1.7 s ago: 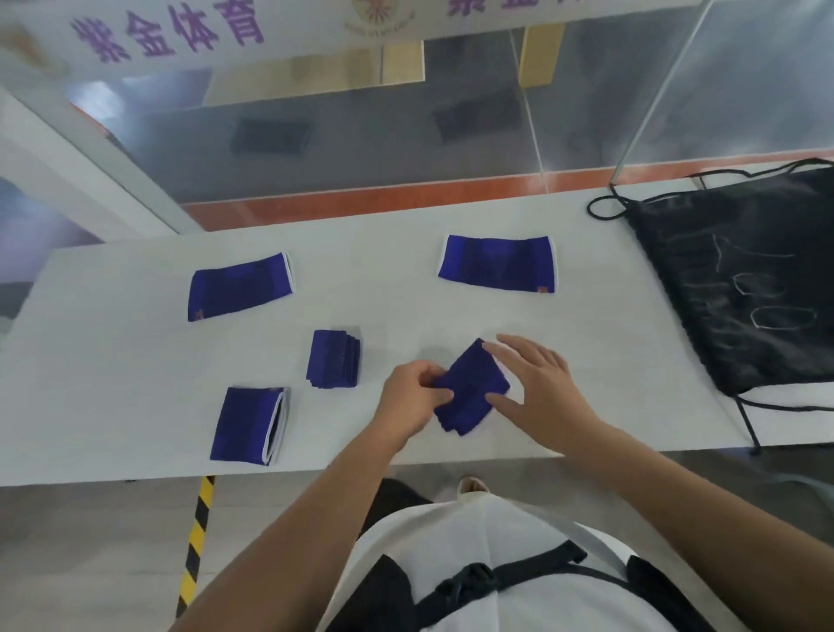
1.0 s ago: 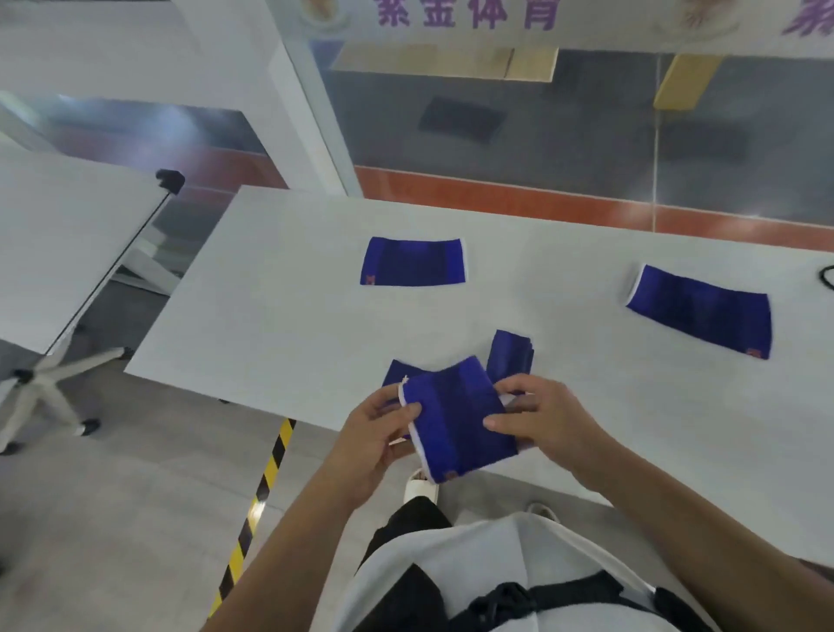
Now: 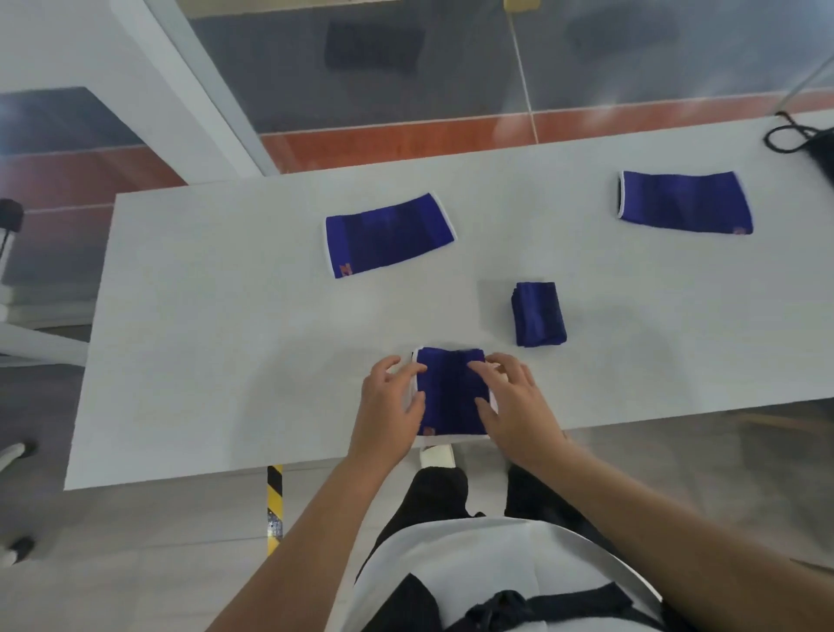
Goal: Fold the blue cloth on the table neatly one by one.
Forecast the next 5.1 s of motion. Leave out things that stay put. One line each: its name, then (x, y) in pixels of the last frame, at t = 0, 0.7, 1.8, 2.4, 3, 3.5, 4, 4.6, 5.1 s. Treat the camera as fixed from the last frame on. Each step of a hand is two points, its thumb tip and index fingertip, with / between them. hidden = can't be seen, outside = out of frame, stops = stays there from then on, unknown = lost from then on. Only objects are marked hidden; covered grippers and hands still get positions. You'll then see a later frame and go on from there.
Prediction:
blue cloth with white trim: (684, 202) (684, 202) (679, 196) (675, 326) (686, 369) (683, 363) (735, 362) (707, 352) (726, 358)
left hand: (419, 389)/(422, 362) (446, 386)/(422, 338) (676, 199)/(662, 171) (676, 334)/(660, 295) (648, 356)/(631, 309) (649, 361)/(614, 336) (732, 347)/(714, 323) (754, 372)/(734, 347) (724, 359)/(702, 321)
right hand: (477, 395)/(471, 362) (472, 408)/(465, 362) (699, 203)/(684, 182) (694, 340)/(691, 305) (714, 391)/(701, 346) (724, 413)/(680, 371) (768, 401)/(727, 363) (803, 408)/(766, 361) (777, 406)/(729, 369)

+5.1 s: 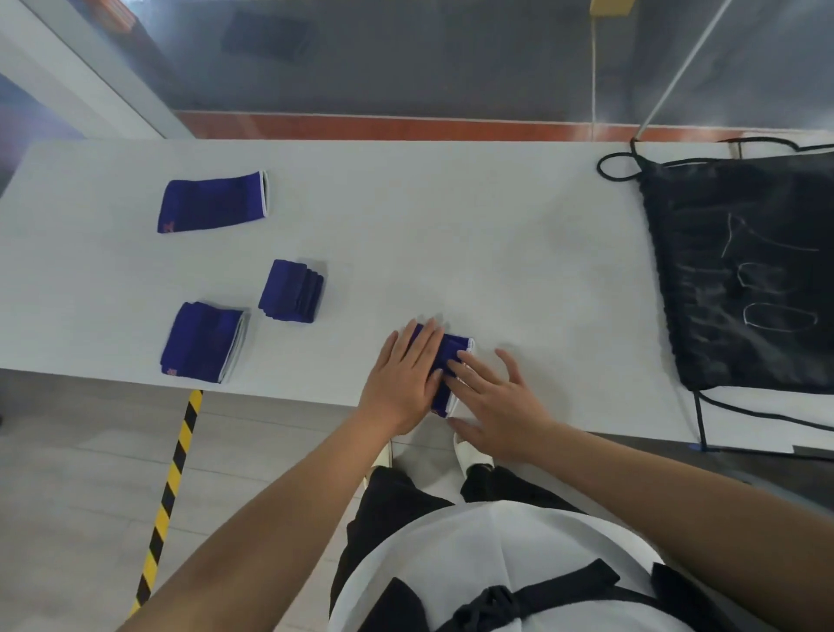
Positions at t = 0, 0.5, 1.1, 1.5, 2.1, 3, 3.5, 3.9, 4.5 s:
blue cloth with white trim: (443, 365) (444, 361) (423, 364) (326, 396) (194, 386) (154, 376) (182, 336) stops
left hand: (436, 365)/(433, 326) (441, 363)/(433, 321) (406, 368)/(399, 356) (302, 390)/(300, 376) (161, 389)/(171, 373) (124, 357)/(140, 338) (155, 331)/(169, 314) (158, 324)/(171, 302) (187, 341)/(193, 300)
right hand: (452, 416)/(449, 377) (461, 413)/(454, 372) (447, 392)/(434, 350) (311, 368)/(305, 364) (217, 368)/(209, 370) (178, 355)/(182, 337) (206, 343)/(216, 328) (198, 344)/(209, 310) (197, 348)/(216, 309)

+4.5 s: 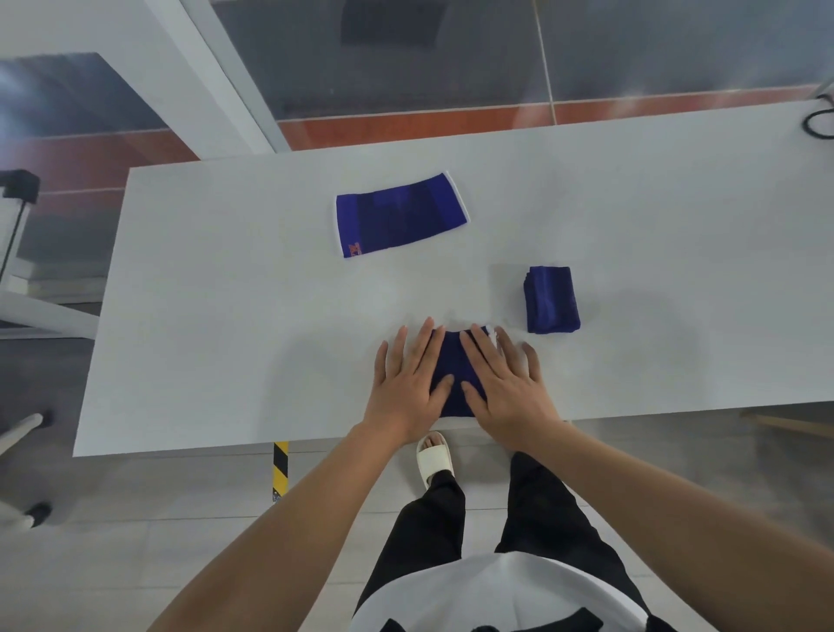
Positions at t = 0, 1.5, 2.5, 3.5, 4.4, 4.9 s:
blue cloth with white trim: (400, 215) (589, 156) (829, 228) outside (671, 344) (681, 357)
left hand: (449, 375)/(438, 327) (619, 147)/(612, 123) outside outside (634, 386)/(652, 375) (673, 353)/(652, 305)
right hand: (466, 381)/(469, 333) (683, 229)/(654, 220) outside outside (727, 399)/(704, 374) (702, 362)/(697, 322)

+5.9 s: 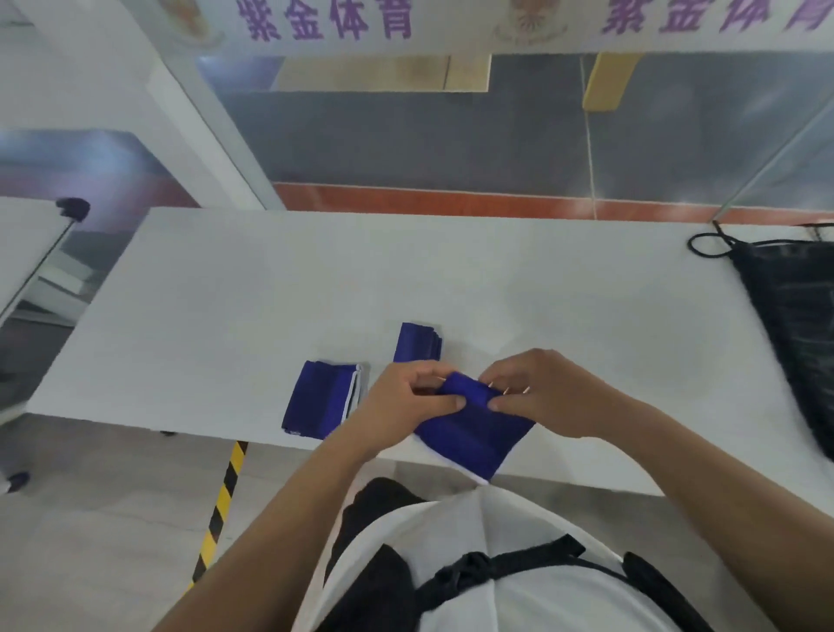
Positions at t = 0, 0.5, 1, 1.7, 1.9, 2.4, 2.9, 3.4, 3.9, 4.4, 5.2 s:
blue cloth with white trim: (476, 426) (349, 410) (316, 401) (316, 398) (316, 398) (316, 398) (316, 398) (316, 398) (316, 398) (316, 398) (346, 411)
small stack of folded blue cloths: (418, 344) (418, 344) (418, 344) (418, 344) (418, 344) (418, 344) (421, 357) (448, 474) (365, 434) (314, 404) (350, 436)
left hand: (463, 397)/(469, 378) (318, 406)/(311, 371) (285, 388)/(292, 349) (308, 392)/(316, 352) (312, 396)/(317, 355) (318, 366)/(323, 332) (419, 356)/(420, 336) (449, 477)/(466, 427) (360, 430)/(375, 386) (276, 375)/(276, 361) (343, 428)/(349, 386)
right hand: (493, 400)/(478, 398) (365, 399)/(369, 392) (337, 402)/(341, 396) (324, 411)/(341, 376) (325, 411)/(344, 375) (341, 392)/(361, 364) (434, 378)/(461, 385) (449, 473)/(464, 481) (369, 432)/(389, 417) (318, 403)/(331, 397) (349, 428)/(395, 438)

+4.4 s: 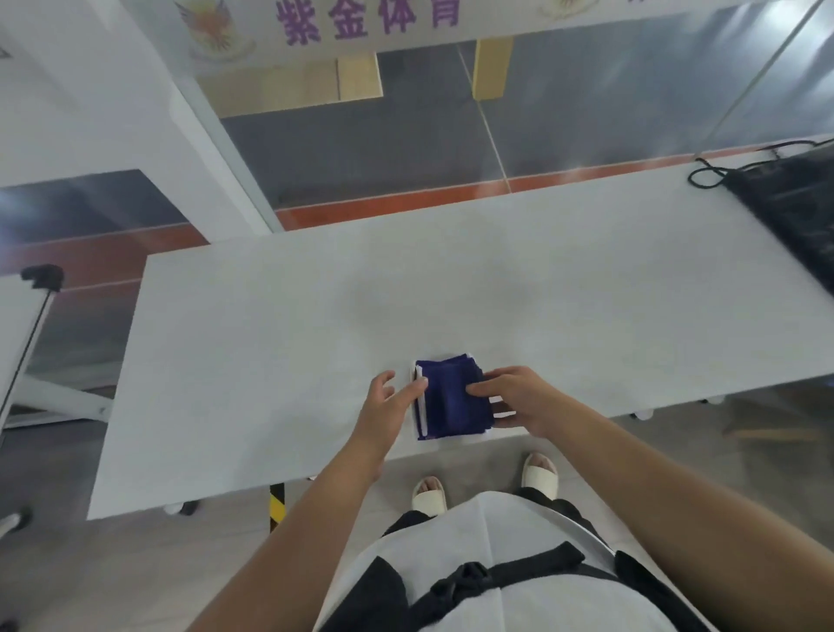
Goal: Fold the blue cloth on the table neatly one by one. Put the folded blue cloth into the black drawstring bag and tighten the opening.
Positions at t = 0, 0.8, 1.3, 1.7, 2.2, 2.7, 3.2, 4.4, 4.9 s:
blue cloth with white trim: (435, 397) (482, 398) (577, 399) (784, 333) outside outside outside outside hidden
small stack of folded blue cloths: (461, 397) (503, 419) (594, 423) (813, 366) outside outside outside outside hidden
black drawstring bag: (790, 208) (790, 208) (790, 208) (790, 208) (790, 208) outside outside outside outside
left hand: (424, 378)/(397, 369) (503, 410)/(480, 373) (611, 405)/(577, 377) (755, 289)/(750, 301) (776, 266)/(787, 240) (785, 232)/(796, 220) outside outside outside
right hand: (470, 394)/(470, 387) (505, 410)/(533, 410) (609, 422)/(608, 416) outside outside outside outside outside outside

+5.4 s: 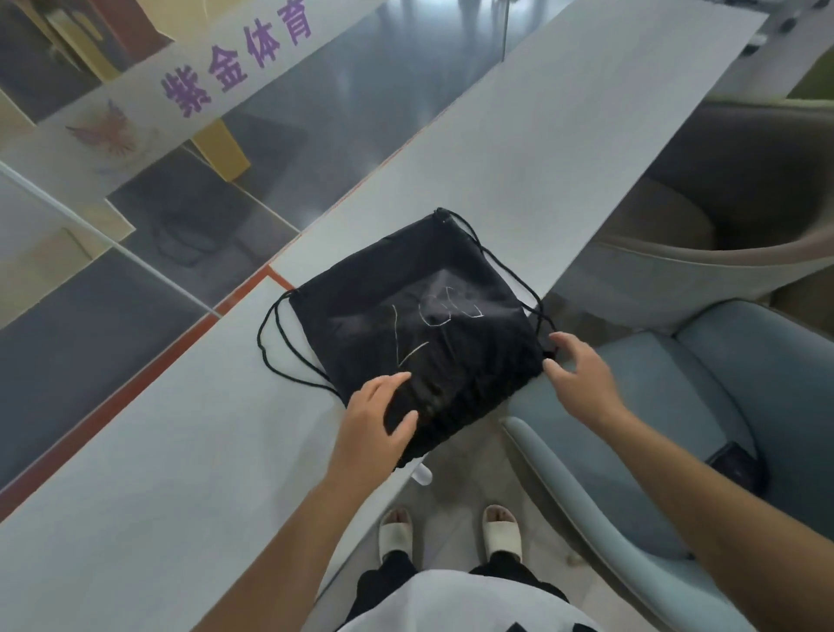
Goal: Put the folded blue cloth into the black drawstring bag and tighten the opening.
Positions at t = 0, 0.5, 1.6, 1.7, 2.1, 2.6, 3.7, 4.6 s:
black drawstring bag: (417, 332) (418, 335) (343, 358) (351, 359) (342, 369) (352, 365) (353, 374) (244, 409)
left hand: (415, 412)/(408, 374) (368, 441)/(352, 424) (136, 316)/(156, 293) (167, 339)/(179, 317) (123, 314)/(135, 301) (99, 398)/(113, 396) (286, 341)/(277, 365) outside
right hand: (548, 365)/(548, 344) (538, 348)/(536, 343) (453, 212)/(451, 189) (465, 249)/(470, 241) (506, 190)/(517, 206) (564, 262)/(561, 269) (459, 283)/(468, 314) (416, 156)/(475, 204)

